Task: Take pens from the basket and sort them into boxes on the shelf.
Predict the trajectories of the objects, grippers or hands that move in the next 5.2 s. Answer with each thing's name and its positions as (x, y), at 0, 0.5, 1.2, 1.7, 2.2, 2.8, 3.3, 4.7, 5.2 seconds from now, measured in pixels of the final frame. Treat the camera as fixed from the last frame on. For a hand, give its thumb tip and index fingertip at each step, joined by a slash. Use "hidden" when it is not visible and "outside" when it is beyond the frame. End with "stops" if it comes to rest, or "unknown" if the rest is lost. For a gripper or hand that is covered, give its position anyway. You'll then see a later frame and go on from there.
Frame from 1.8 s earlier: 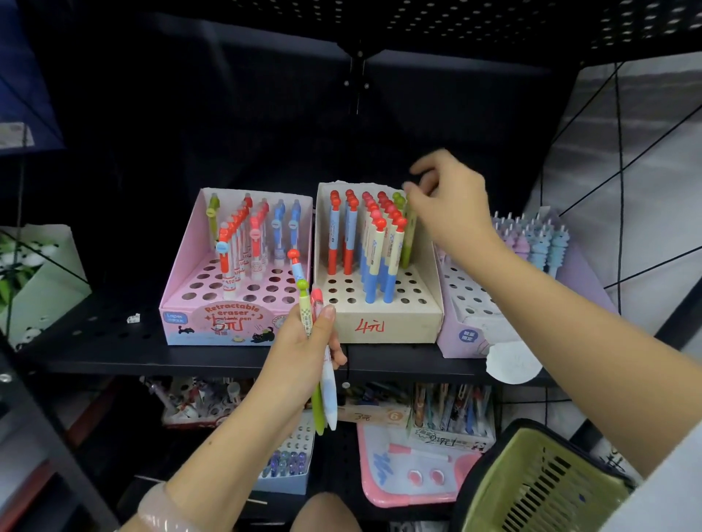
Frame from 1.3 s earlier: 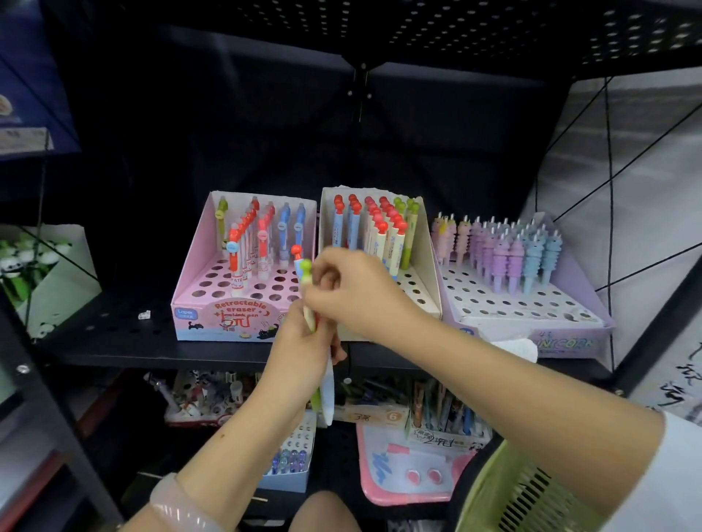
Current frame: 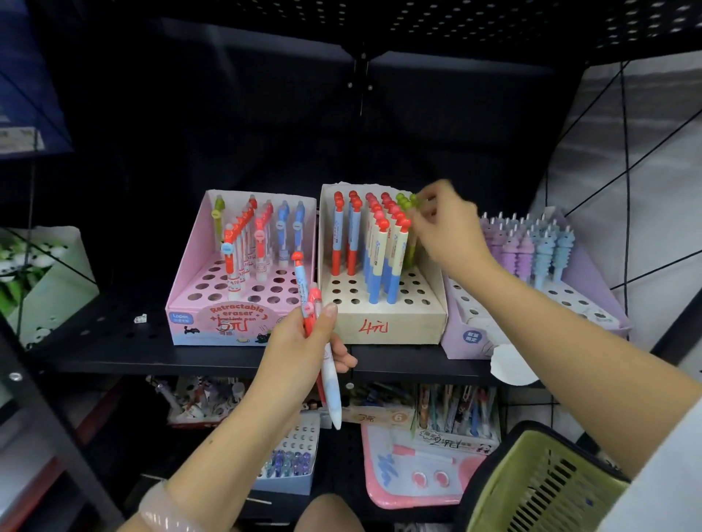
pink and white retractable eraser pen: (327, 360) (291, 367) (257, 256) (254, 256) (250, 256) (250, 256) hidden hidden hidden
red and blue ball-top pen: (308, 324) (278, 324) (207, 334) (251, 307) (347, 227) (349, 245) hidden hidden hidden
purple unicorn pen: hidden hidden hidden hidden hidden hidden hidden outside (425, 424)
blue unicorn pen: hidden hidden hidden hidden hidden hidden hidden (558, 486) (428, 382)
purple unicorn pen: hidden hidden hidden hidden hidden hidden hidden (513, 519) (389, 408)
left hand: (329, 301)/(333, 326) (308, 302)/(307, 319) (204, 308)/(217, 322) (249, 296)/(263, 295) (284, 313)/(280, 280) (332, 354)/(342, 337) outside outside/(558, 527) (416, 397)/(427, 474)
right hand: (409, 201)/(417, 196) (274, 300)/(290, 311) (249, 232)/(259, 235) (242, 258)/(249, 271) (344, 188)/(353, 201) (359, 226)/(350, 224) outside (518, 491)/(501, 500) (433, 371)/(426, 367)

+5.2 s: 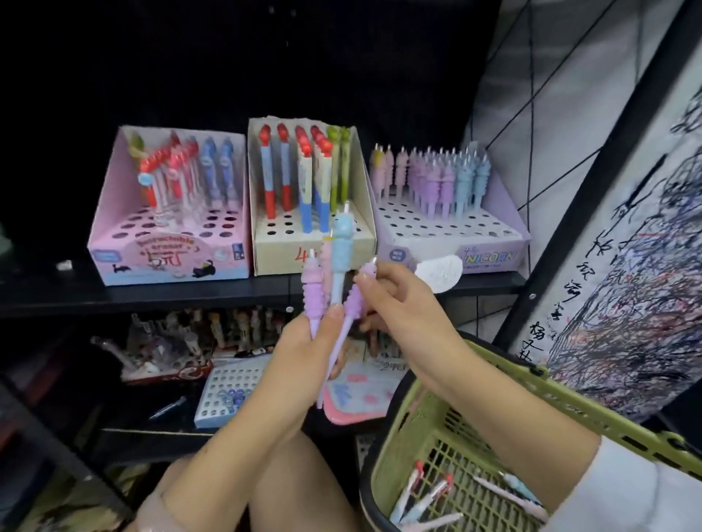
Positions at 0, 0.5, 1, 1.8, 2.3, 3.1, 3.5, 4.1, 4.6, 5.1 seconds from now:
purple unicorn pen: (348, 320) (436, 176) (458, 175) (443, 190) (443, 190) (443, 190) hidden hidden hidden hidden
blue unicorn pen: (339, 274) (329, 239) (337, 241) (364, 236) (499, 168) (480, 184) (478, 169) hidden hidden hidden
pink unicorn pen: (326, 287) (317, 253) (323, 256) (345, 250) (376, 245) (366, 246) (370, 203) (403, 157) (392, 173) (393, 173)
purple unicorn pen: (315, 309) (302, 282) (308, 278) (329, 274) (360, 265) (351, 266) (341, 262) (318, 259) (321, 248) (337, 242)
left hand: (340, 301)/(347, 355) (321, 269)/(333, 290) (326, 270)/(339, 285) (352, 265)/(363, 279) (375, 256)/(391, 270) (367, 256)/(382, 269) (358, 250)/(373, 269) (321, 236)/(338, 250) (327, 245)/(339, 245) (346, 238)/(359, 234)
right hand: (354, 276)/(349, 275) (452, 138)/(452, 134) (468, 137)/(472, 128) (372, 209)/(370, 218) (514, 137)/(517, 136) (478, 176)/(482, 170) (384, 166)/(378, 173) (418, 112)/(421, 120) (405, 157)/(404, 152) (339, 210)/(335, 220)

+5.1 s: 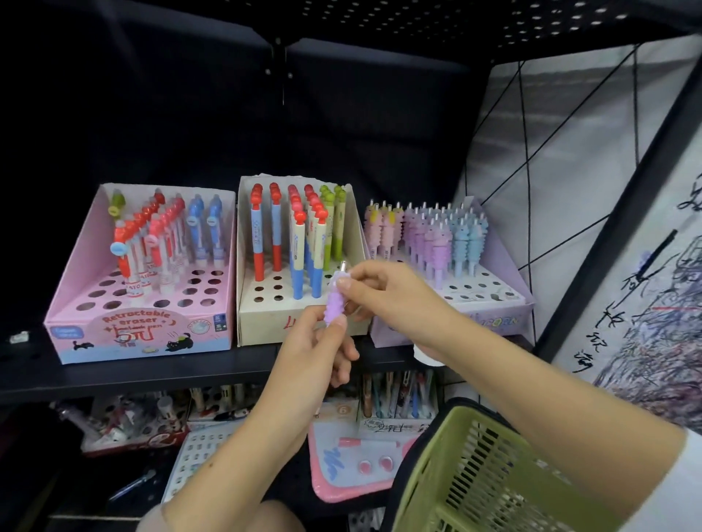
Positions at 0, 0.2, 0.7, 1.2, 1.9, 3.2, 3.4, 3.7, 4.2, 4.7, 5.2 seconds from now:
purple unicorn pen: (331, 316) (391, 262) (468, 240) (454, 255) hidden hidden hidden hidden hidden hidden hidden
green ball-top pen: hidden hidden hidden hidden hidden outside (510, 529) (491, 514) (427, 472) (392, 220) (348, 224)
green and white retractable eraser pen: hidden hidden hidden hidden hidden outside (479, 524) (442, 500) (375, 456) (301, 408) (270, 383)
green ball-top pen: hidden hidden hidden hidden hidden hidden hidden outside (419, 449) (297, 341) (263, 324)
green ball-top pen: hidden hidden hidden hidden hidden hidden hidden hidden (405, 424) (280, 344) (246, 331)
red and blue ball-top pen: hidden hidden hidden hidden hidden outside outside outside (403, 504) (284, 421) (248, 410)
left hand: (341, 311)/(356, 306) (363, 322)/(369, 302) (376, 342)/(381, 312) (380, 350)/(392, 324) outside/(475, 509) outside/(506, 499) outside/(490, 478) outside/(477, 468) (435, 454)/(440, 459) (309, 360)/(312, 363) (280, 348)/(290, 346)
right hand: (333, 281)/(329, 291) (417, 218)/(405, 226) (484, 193)/(478, 204) (455, 231)/(456, 236) outside (494, 508)/(506, 509) (478, 490)/(491, 499) (473, 473)/(464, 458) (430, 407)/(418, 406) (416, 186)/(419, 196) (356, 212)/(363, 214)

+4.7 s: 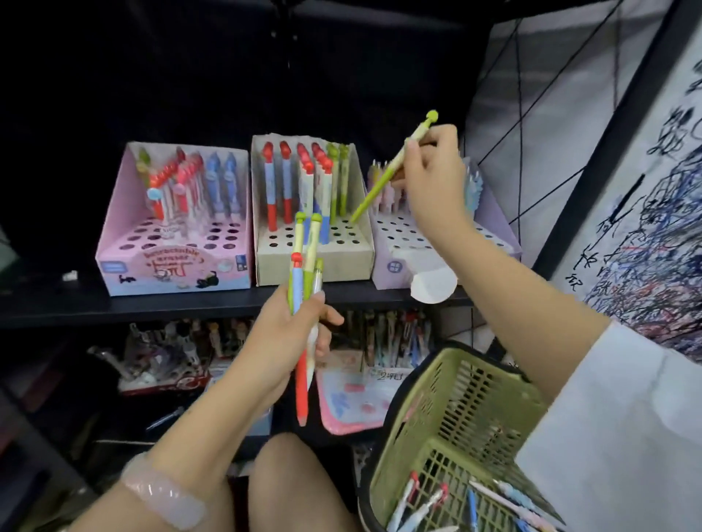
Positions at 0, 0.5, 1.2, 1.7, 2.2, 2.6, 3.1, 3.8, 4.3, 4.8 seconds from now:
green ball-top pen: (392, 168) (352, 180) (338, 184) hidden hidden hidden hidden hidden hidden hidden
green and white retractable eraser pen: (314, 327) (287, 306) (289, 284) (219, 209) (158, 158) (158, 174) (163, 168) stops
green ball-top pen: (309, 274) (279, 259) (273, 260) (180, 257) (65, 245) (72, 248) (105, 240) (373, 161) (349, 177) (338, 168)
green ball-top pen: (295, 276) (264, 264) (255, 262) (150, 260) (25, 255) (32, 259) (63, 251) (232, 246) (248, 242) (280, 236)
red and blue ball-top pen: (299, 338) (270, 328) (269, 321) (177, 320) (77, 310) (79, 313) (108, 308) (249, 301) (260, 292) (285, 282)
left hand: (319, 290)/(322, 292) (295, 279)/(303, 278) (288, 266)/(298, 263) (190, 262)/(204, 264) (82, 249)/(93, 257) (88, 257)/(100, 264) (119, 247)/(132, 251) (250, 252)/(263, 259) (265, 253)/(281, 248) (293, 254)/(309, 255)
right hand: (413, 137)/(415, 145) (359, 168)/(366, 172) (295, 250)/(289, 266) (236, 163)/(228, 174) (151, 123)/(162, 118) (161, 151)/(172, 156) (136, 129)/(138, 145) (380, 137)/(376, 149) (345, 160)/(349, 166) (287, 197)/(290, 212)

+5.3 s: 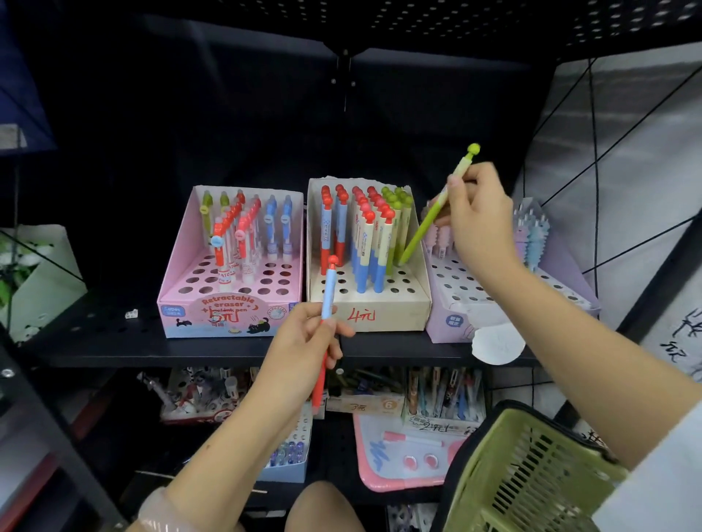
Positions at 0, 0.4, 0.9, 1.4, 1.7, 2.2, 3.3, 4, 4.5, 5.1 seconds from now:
green ball-top pen: (438, 205) (419, 219) (408, 214) hidden hidden hidden hidden hidden hidden hidden
red and blue ball-top pen: (325, 332) (318, 327) (319, 311) (323, 222) (348, 219) (341, 232) hidden hidden hidden hidden
green and white retractable eraser pen: hidden hidden hidden hidden hidden hidden hidden outside outside (568, 491)
left hand: (330, 317)/(340, 310) (321, 312)/(336, 306) (322, 307)/(326, 305) (301, 291)/(301, 266) (286, 302)/(279, 265) (291, 314)/(292, 278) outside outside outside outside
right hand: (453, 174)/(451, 183) (424, 192)/(428, 199) (339, 233)/(338, 236) (344, 167)/(345, 167) (353, 170)/(360, 168) (343, 188)/(349, 194) outside outside outside (553, 443)/(541, 443)

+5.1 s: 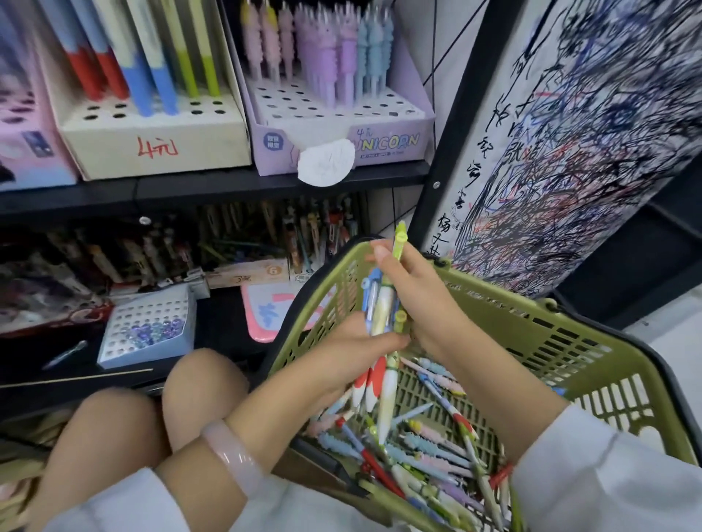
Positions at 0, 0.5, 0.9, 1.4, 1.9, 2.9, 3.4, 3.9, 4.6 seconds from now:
green and white retractable eraser pen: (388, 285) (315, 180) (49, 106) outside outside outside outside outside hidden
green and white retractable eraser pen: (391, 378) (288, 326) (90, 271) outside outside outside outside outside hidden
bunch of blue, red and green pens: (371, 340) (269, 283) (32, 234) outside outside outside outside outside outside
left hand: (412, 337)/(401, 333) (304, 278)/(288, 287) (80, 215)/(78, 210) outside outside outside outside outside outside
right hand: (374, 247)/(363, 250) (326, 117)/(318, 139) outside/(28, 5) outside outside outside outside outside outside

